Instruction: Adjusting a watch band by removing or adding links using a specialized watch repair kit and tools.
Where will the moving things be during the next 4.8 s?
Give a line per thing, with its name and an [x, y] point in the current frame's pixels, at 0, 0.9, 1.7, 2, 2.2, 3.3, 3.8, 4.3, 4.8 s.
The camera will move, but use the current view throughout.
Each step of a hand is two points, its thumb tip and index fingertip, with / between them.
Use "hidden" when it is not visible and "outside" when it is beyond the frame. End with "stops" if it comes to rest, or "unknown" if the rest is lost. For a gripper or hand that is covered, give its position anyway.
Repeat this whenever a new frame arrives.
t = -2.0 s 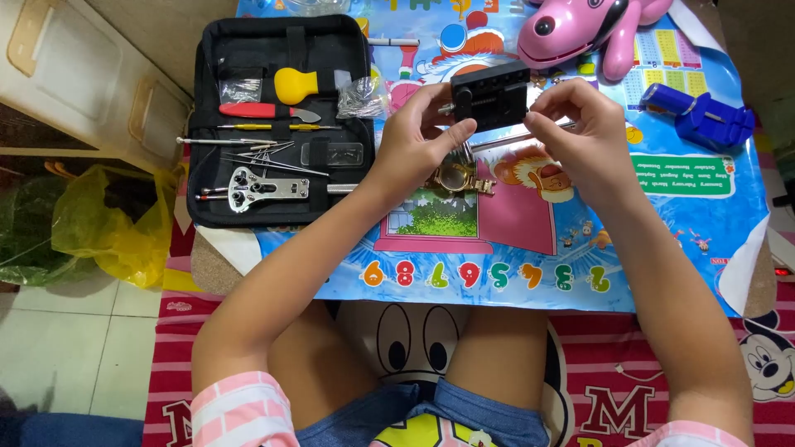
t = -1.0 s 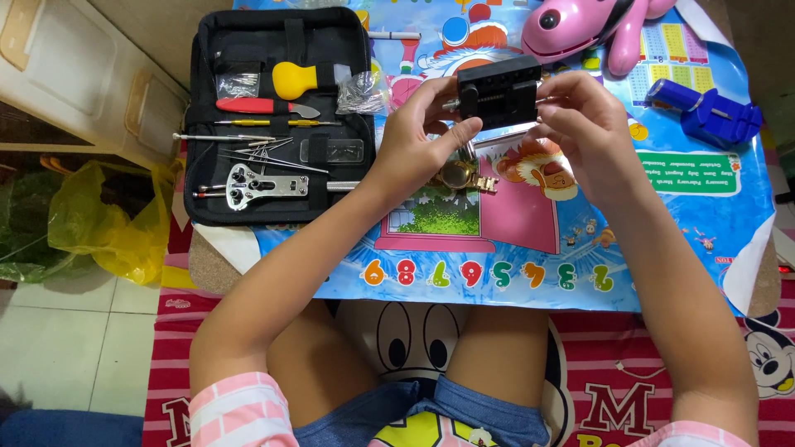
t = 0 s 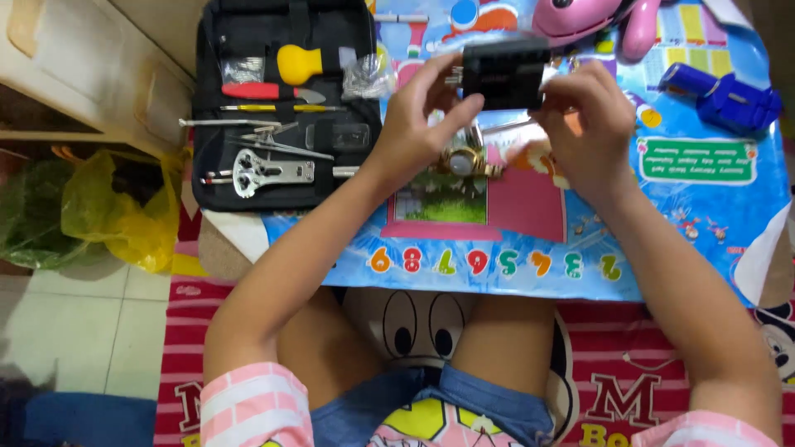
black plastic watch holder vise: [504, 75] [476, 72] [463, 61] [459, 68] [469, 82] [459, 65] stops
left hand: [477, 107]/[469, 57] [464, 99]/[433, 45] [445, 80]/[417, 56] [437, 75]/[417, 67] [449, 80]/[425, 78] [439, 71]/[422, 68] [443, 72]/[424, 68] stops
right hand: [538, 108]/[546, 94] [510, 141]/[542, 98] [488, 224]/[472, 221] [494, 167]/[488, 162] [517, 116]/[515, 113] [547, 132]/[537, 122] [536, 125]/[544, 119] [552, 143]/[548, 128] [549, 136]/[539, 125]

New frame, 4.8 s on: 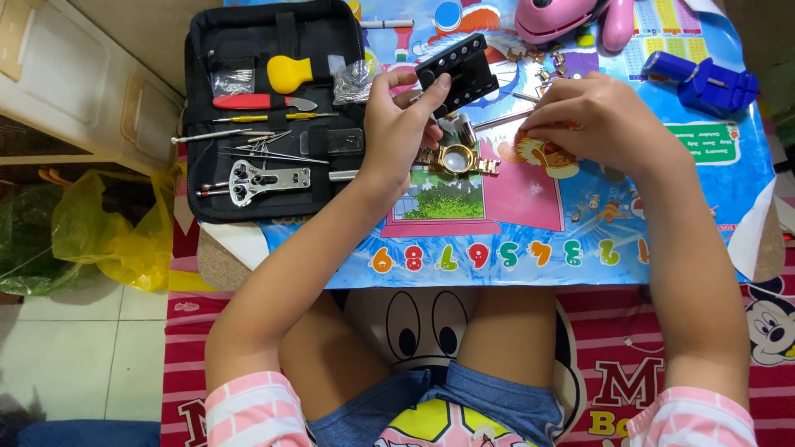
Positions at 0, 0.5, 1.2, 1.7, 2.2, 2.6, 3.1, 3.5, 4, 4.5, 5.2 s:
black plastic watch holder vise: [456, 75] [458, 78] [482, 119] [482, 128] [484, 134] [482, 138] [482, 140] [482, 142] [481, 146] [481, 148] [484, 153]
gold wristwatch: [457, 159] [457, 159] [457, 159] [457, 159] [457, 159] [457, 159] [457, 159] [457, 159] [457, 159] [457, 159] [453, 186]
left hand: [441, 83]/[421, 77] [442, 83]/[426, 81] [468, 111]/[450, 111] [470, 112]/[456, 112] [473, 120]/[454, 114] [474, 126]/[453, 117] [474, 130]/[453, 122] [471, 134]/[453, 124] [474, 140]/[453, 128] [477, 144]/[451, 131] [476, 151]/[449, 134]
right hand: [542, 134]/[532, 124] [539, 127]/[534, 120] [520, 140]/[520, 133] [518, 143]/[507, 141] [520, 152]/[505, 151] [515, 156]/[505, 155] [516, 162]/[506, 159] [518, 165]/[503, 161] [520, 163]/[504, 165] [518, 166]/[508, 168] [518, 174]/[507, 170]

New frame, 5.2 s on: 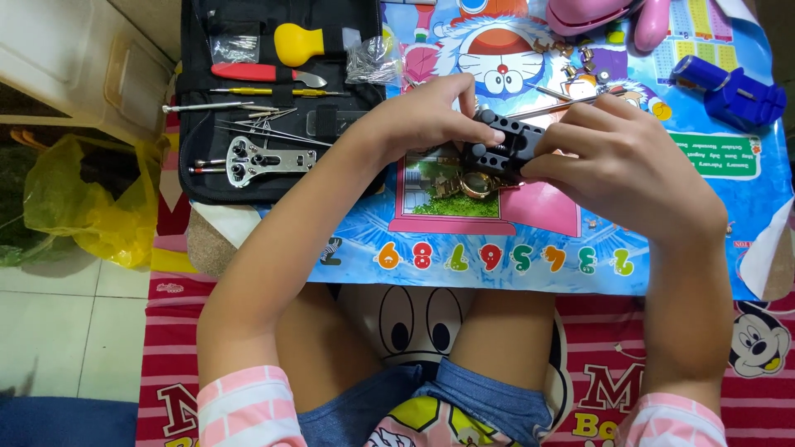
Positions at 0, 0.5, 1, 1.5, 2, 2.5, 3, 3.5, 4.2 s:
black plastic watch holder vise: [504, 147] [505, 149] [501, 147] [495, 134] [496, 122] [504, 111] [515, 95] [520, 105] [526, 118]
left hand: [496, 142]/[467, 120] [497, 146]/[464, 125] [496, 144]/[462, 123] [483, 115]/[463, 131] [480, 114]/[452, 103] [487, 116]/[460, 83] [496, 110]/[468, 67] [492, 132]/[505, 56] [479, 129]/[517, 85]
right hand: [541, 173]/[530, 168] [549, 180]/[529, 175] [547, 180]/[532, 176] [542, 158]/[532, 155] [533, 158]/[552, 137] [541, 139]/[537, 144] [554, 126]/[558, 129] [536, 128]/[573, 58] [546, 121]/[549, 79]

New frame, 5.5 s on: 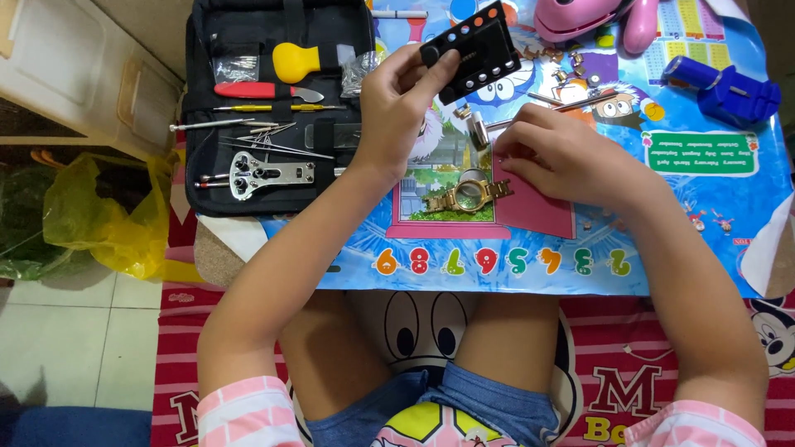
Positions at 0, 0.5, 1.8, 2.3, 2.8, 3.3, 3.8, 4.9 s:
black plastic watch holder vise: [472, 52] [471, 61] [489, 67] [489, 68] [490, 65] [495, 77] [492, 70] [491, 69]
left hand: [449, 64]/[451, 75] [451, 71]/[454, 72] [469, 73]/[467, 68] [470, 72]/[466, 73] [469, 71]/[468, 72] [477, 82]/[473, 72] [477, 77]/[468, 79] [479, 78]/[468, 66]
right hand: [509, 166]/[503, 152] [502, 153]/[499, 148] [509, 138]/[503, 127] [503, 131]/[502, 122] [539, 114]/[538, 110] [538, 95]/[544, 96] [536, 86]/[540, 84] [546, 77]/[541, 76]

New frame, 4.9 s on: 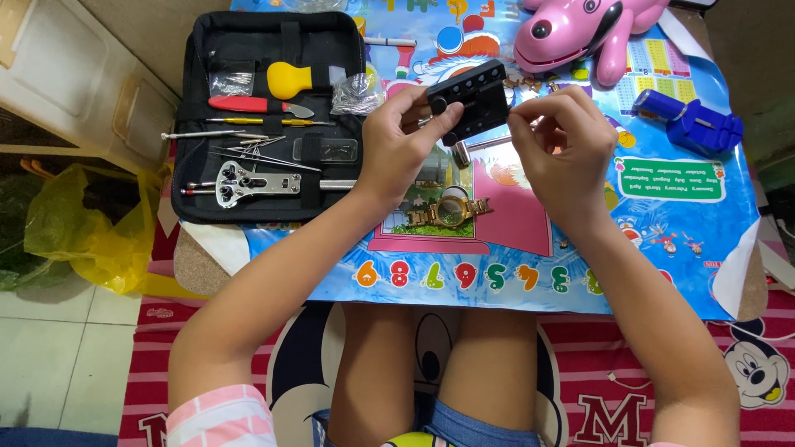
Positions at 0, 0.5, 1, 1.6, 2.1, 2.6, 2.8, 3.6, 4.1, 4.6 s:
black plastic watch holder vise: [470, 102] [468, 105] [468, 104] [468, 105] [468, 104] [487, 104] [488, 113] [461, 105] [469, 116] [469, 115]
left hand: [458, 110]/[450, 98] [456, 113]/[448, 100] [455, 108]/[449, 97] [452, 114]/[451, 108] [454, 113]/[451, 108] [471, 129]/[463, 91] [447, 139]/[464, 91] [446, 105]/[438, 95] [456, 114]/[444, 103] [456, 117]/[447, 103]
right hand: [520, 111]/[514, 109] [515, 117]/[515, 112] [513, 122]/[515, 114] [506, 127]/[515, 116] [513, 122]/[518, 116] [525, 124]/[511, 104] [526, 133]/[510, 105] [493, 158]/[490, 149] stops

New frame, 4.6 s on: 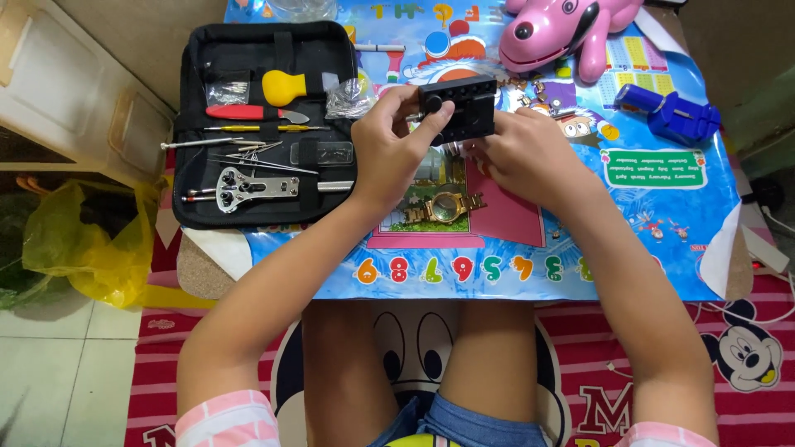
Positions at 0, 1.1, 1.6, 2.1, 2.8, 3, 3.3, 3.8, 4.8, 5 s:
black plastic watch holder vise: [457, 109] [473, 133] [474, 134] [487, 155] [485, 154] [483, 153] [484, 150] [481, 159] [485, 151] [484, 152]
left hand: [445, 112]/[435, 99] [461, 136]/[453, 114] [464, 136]/[453, 117] [480, 158]/[473, 134] [477, 156]/[469, 132] [475, 154]/[469, 130] [473, 154]/[468, 127] [466, 156]/[467, 136] [462, 144]/[464, 135] [463, 144]/[463, 136]
right hand: [481, 151]/[480, 146] [509, 119]/[509, 121] [511, 120]/[513, 122] [496, 144]/[492, 137] [486, 149]/[485, 135] [480, 143]/[479, 120] [480, 139]/[478, 114] [470, 140]/[460, 130] [485, 117]/[467, 119] [485, 112]/[462, 121]

